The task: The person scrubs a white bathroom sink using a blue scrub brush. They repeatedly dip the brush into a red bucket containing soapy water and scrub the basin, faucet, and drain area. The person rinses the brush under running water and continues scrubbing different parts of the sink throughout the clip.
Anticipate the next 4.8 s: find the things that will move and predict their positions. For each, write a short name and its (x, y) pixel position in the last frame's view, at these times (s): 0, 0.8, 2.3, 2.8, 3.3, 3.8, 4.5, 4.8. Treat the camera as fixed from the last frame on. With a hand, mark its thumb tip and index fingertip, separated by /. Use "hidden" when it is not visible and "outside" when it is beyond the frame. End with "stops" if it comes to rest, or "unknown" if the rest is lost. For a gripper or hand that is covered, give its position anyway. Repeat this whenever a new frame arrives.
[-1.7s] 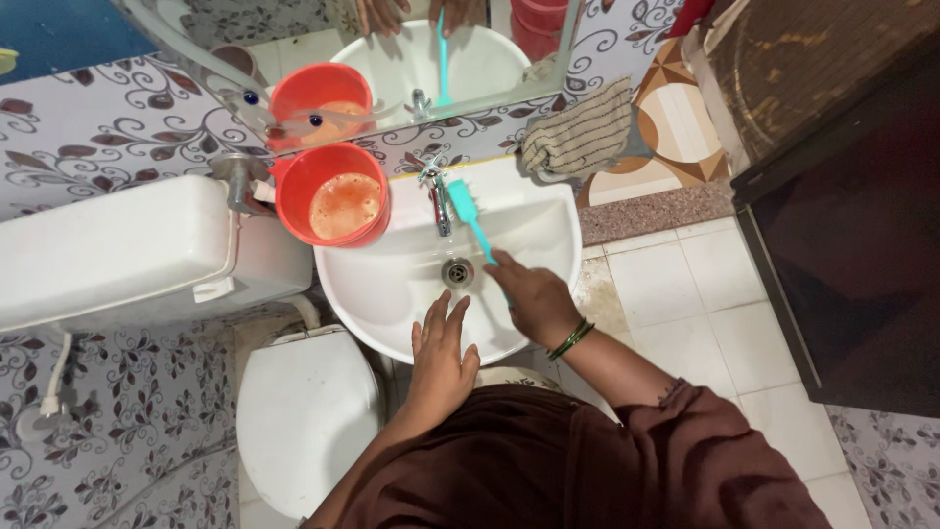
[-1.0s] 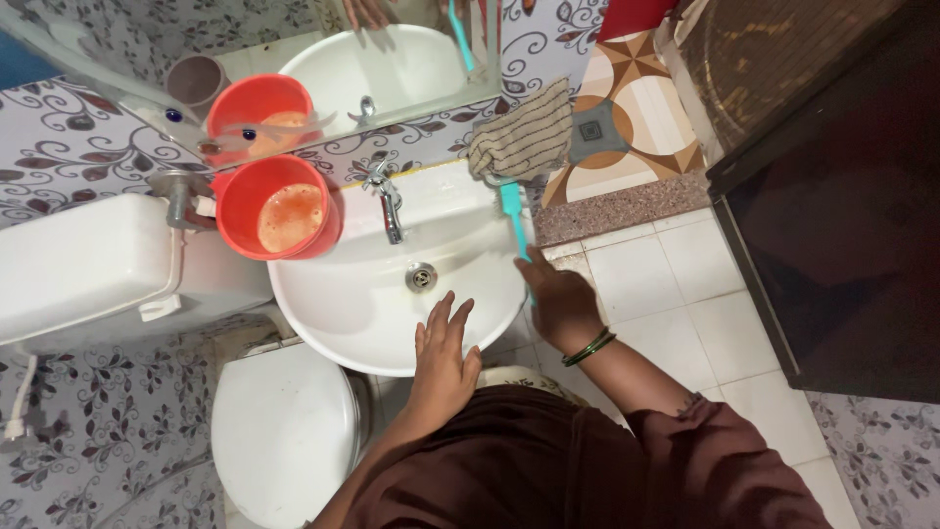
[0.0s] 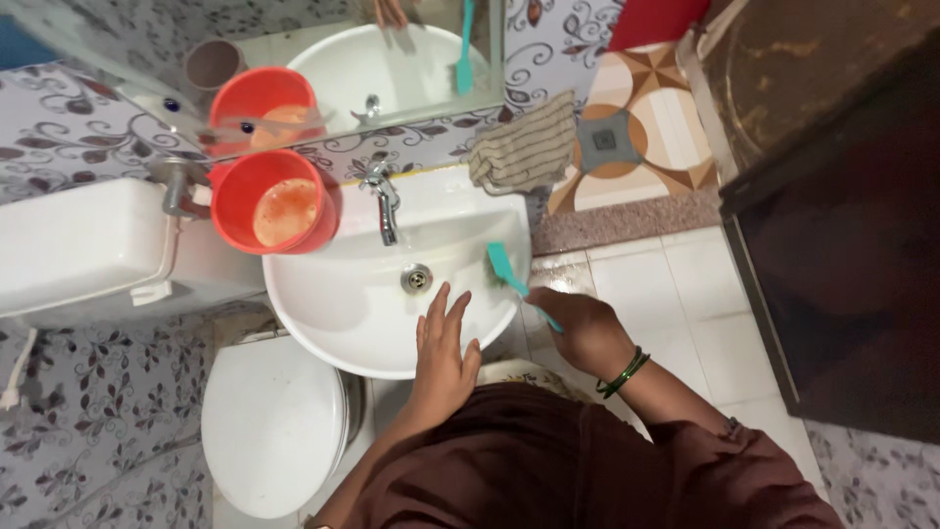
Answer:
turquoise scrub brush: (521, 288) (472, 278) (362, 251) (358, 242) (359, 252) (426, 290) (460, 228) (432, 231)
left hand: (473, 344)/(466, 297) (420, 356)/(417, 308) (383, 373)/(356, 328) (368, 368)/(346, 319) (379, 367)/(363, 321) (434, 372)/(434, 332) (495, 352)/(488, 303) (468, 356)/(461, 306)
right hand: (551, 316)/(531, 293) (495, 310)/(476, 304) (390, 290)/(381, 284) (378, 289)/(365, 273) (380, 316)/(367, 290) (450, 326)/(427, 307) (449, 279)/(448, 264) (436, 277)/(429, 267)

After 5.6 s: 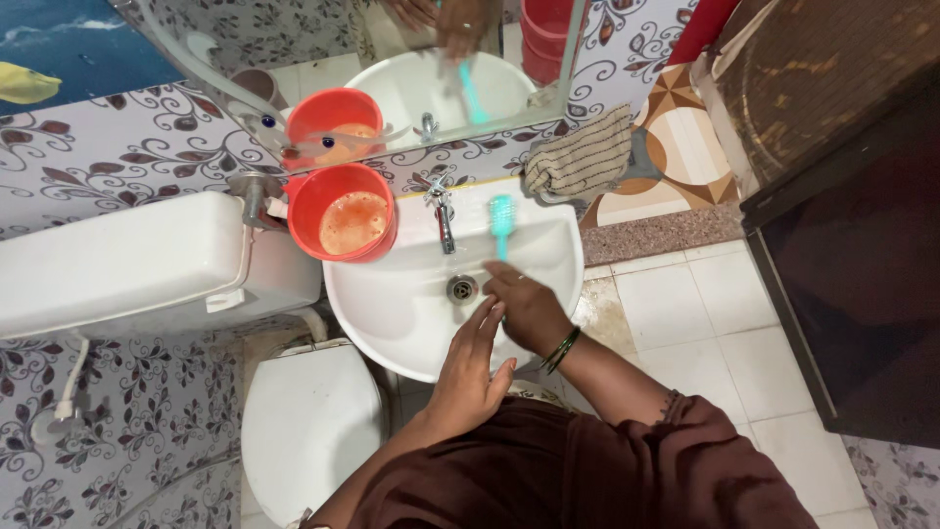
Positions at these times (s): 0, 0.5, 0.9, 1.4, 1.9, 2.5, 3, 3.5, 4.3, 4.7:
turquoise scrub brush: (502, 247) (506, 266) (538, 223) (549, 280) (488, 298) (449, 337) (476, 342) (557, 285) (543, 352) (541, 294)
left hand: (512, 363)/(496, 306) (536, 362)/(520, 309) (561, 367)/(543, 311) (560, 367)/(537, 314) (510, 382)/(505, 342) (466, 397)/(455, 356) (504, 393)/(492, 354) (524, 376)/(511, 343) (535, 378)/(523, 340) (507, 375)/(499, 337)
right hand: (500, 300)/(491, 292) (529, 324)/(506, 306) (555, 270)/(530, 246) (564, 300)/(544, 288) (511, 328)/(494, 305) (471, 359)/(449, 343) (497, 377)/(485, 355) (581, 315)/(559, 301) (562, 349)/(547, 341) (552, 336)/(542, 307)

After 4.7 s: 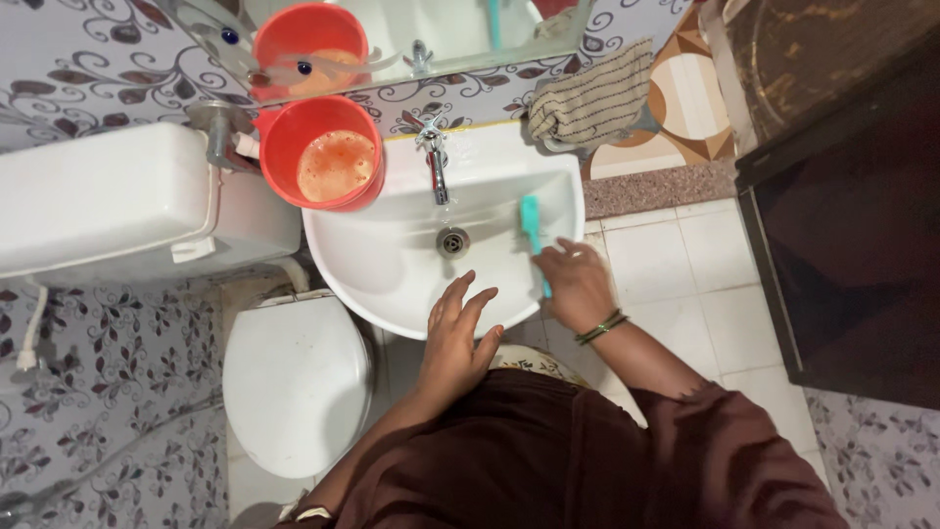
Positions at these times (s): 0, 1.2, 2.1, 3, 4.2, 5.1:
turquoise scrub brush: (536, 245) (416, 278) (430, 297) (425, 272) (473, 286) (497, 270)
left hand: (499, 329)/(492, 290) (476, 345)/(460, 307) (495, 342)/(478, 308) (403, 336)/(392, 298) (387, 317)/(386, 277) (393, 325)/(393, 288)
right hand: (546, 290)/(536, 259) (434, 312)/(422, 292) (456, 302)/(440, 295) (415, 293)/(425, 277) (465, 303)/(475, 293) (502, 300)/(493, 281)

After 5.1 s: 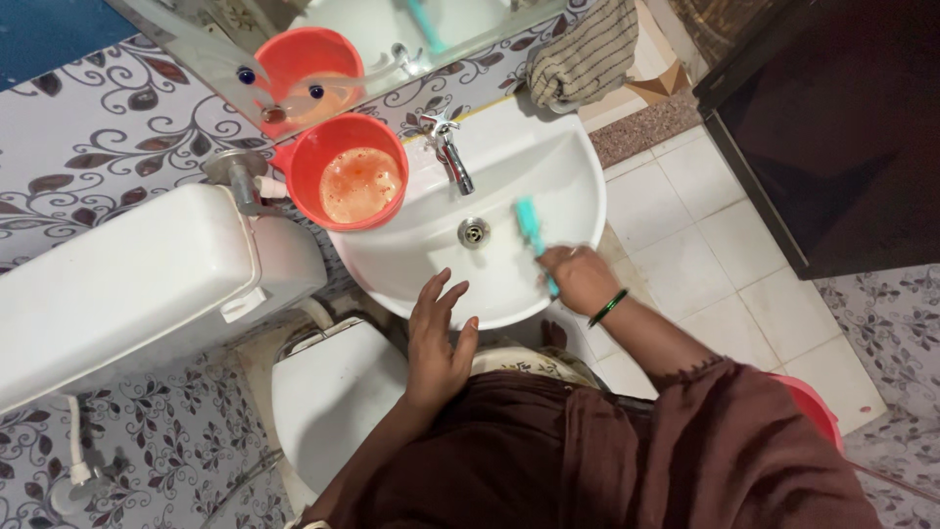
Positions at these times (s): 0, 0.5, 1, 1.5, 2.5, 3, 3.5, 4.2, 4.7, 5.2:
turquoise scrub brush: (538, 245) (450, 295) (581, 196) (511, 276) (538, 211) (426, 278) (546, 220) (540, 215) (500, 277) (475, 303)
left hand: (472, 322)/(462, 286) (482, 323)/(472, 285) (488, 318)/(484, 282) (489, 319)/(480, 282) (493, 329)/(465, 280) (484, 321)/(455, 271) (478, 317)/(457, 270) stops
right hand: (552, 273)/(536, 257) (477, 309)/(464, 297) (592, 246)/(583, 228) (521, 298)/(516, 280) (536, 254)/(532, 238) (452, 299)/(436, 276) (547, 267)/(541, 250) (534, 262)/(532, 241) (509, 320)/(501, 289) (491, 317)/(481, 302)

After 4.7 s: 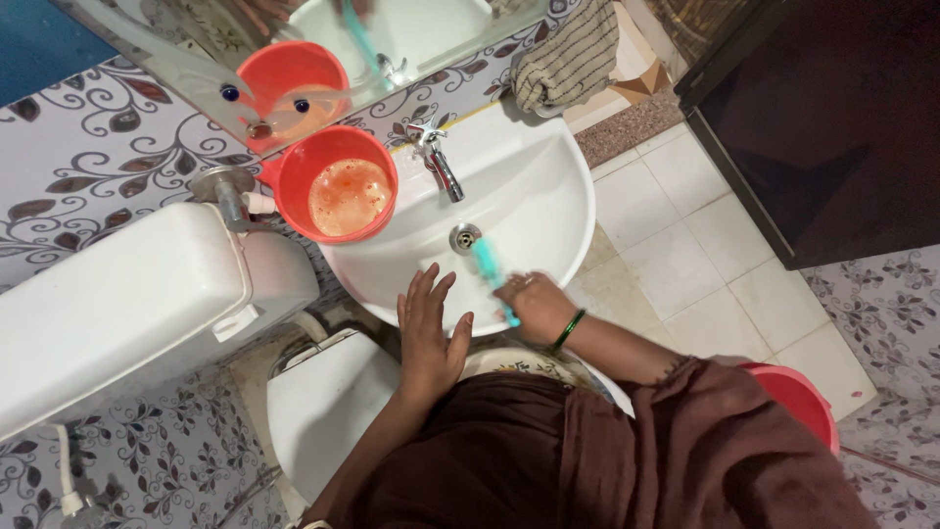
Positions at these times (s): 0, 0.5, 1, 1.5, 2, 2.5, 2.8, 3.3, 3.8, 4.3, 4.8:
turquoise scrub brush: (496, 284) (473, 310) (557, 225) (539, 235) (512, 184) (531, 173) (548, 136) (547, 157) (514, 167) (503, 176) (543, 165)
left hand: (468, 317)/(451, 278) (471, 319)/(454, 277) (473, 317)/(456, 278) (480, 301)/(458, 265) (562, 267)/(536, 235) (597, 252)/(569, 223) (598, 251)/(570, 222) (591, 254)/(565, 223) (550, 270)/(530, 235) (549, 271)/(531, 234) (580, 251)/(560, 219)
right hand: (508, 326)/(498, 295) (490, 324)/(479, 308) (554, 265)/(552, 244) (549, 253)/(536, 233) (548, 222)/(521, 200) (559, 208)/(539, 189) (564, 176)/(546, 158) (565, 187)/(550, 168) (538, 195)/(524, 174) (526, 210)/(512, 185) (563, 205)/(549, 181)

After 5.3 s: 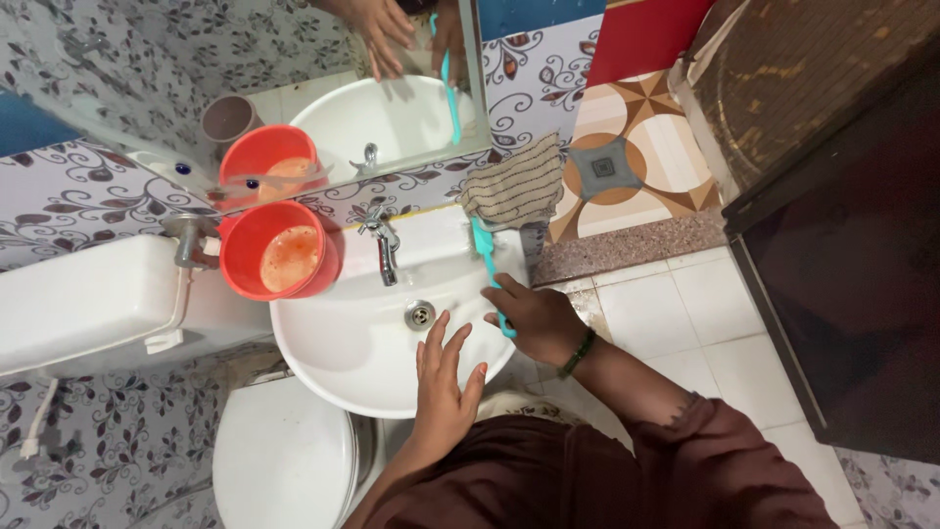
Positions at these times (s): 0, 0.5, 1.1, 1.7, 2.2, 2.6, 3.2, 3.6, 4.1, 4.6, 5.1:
turquoise scrub brush: (491, 273) (451, 289) (442, 254) (417, 290) (444, 285) (443, 283) (465, 248) (422, 284) (423, 303) (415, 304) (435, 276)
left hand: (483, 366)/(467, 327) (467, 371)/(450, 334) (423, 374)/(409, 336) (405, 380)/(394, 341) (431, 375)/(418, 335) (459, 368)/(436, 328) (475, 361)/(448, 318) (466, 365)/(436, 318) (436, 373)/(411, 319) (445, 369)/(415, 319) (467, 363)/(435, 318)
right hand: (489, 318)/(487, 292) (473, 329)/(455, 306) (442, 295)/(442, 264) (423, 328)/(425, 298) (451, 320)/(447, 290) (460, 320)/(451, 291) (473, 289)/(465, 263) (455, 329)/(433, 295) (444, 352)/(430, 323) (434, 344)/(429, 322) (459, 316)/(442, 293)

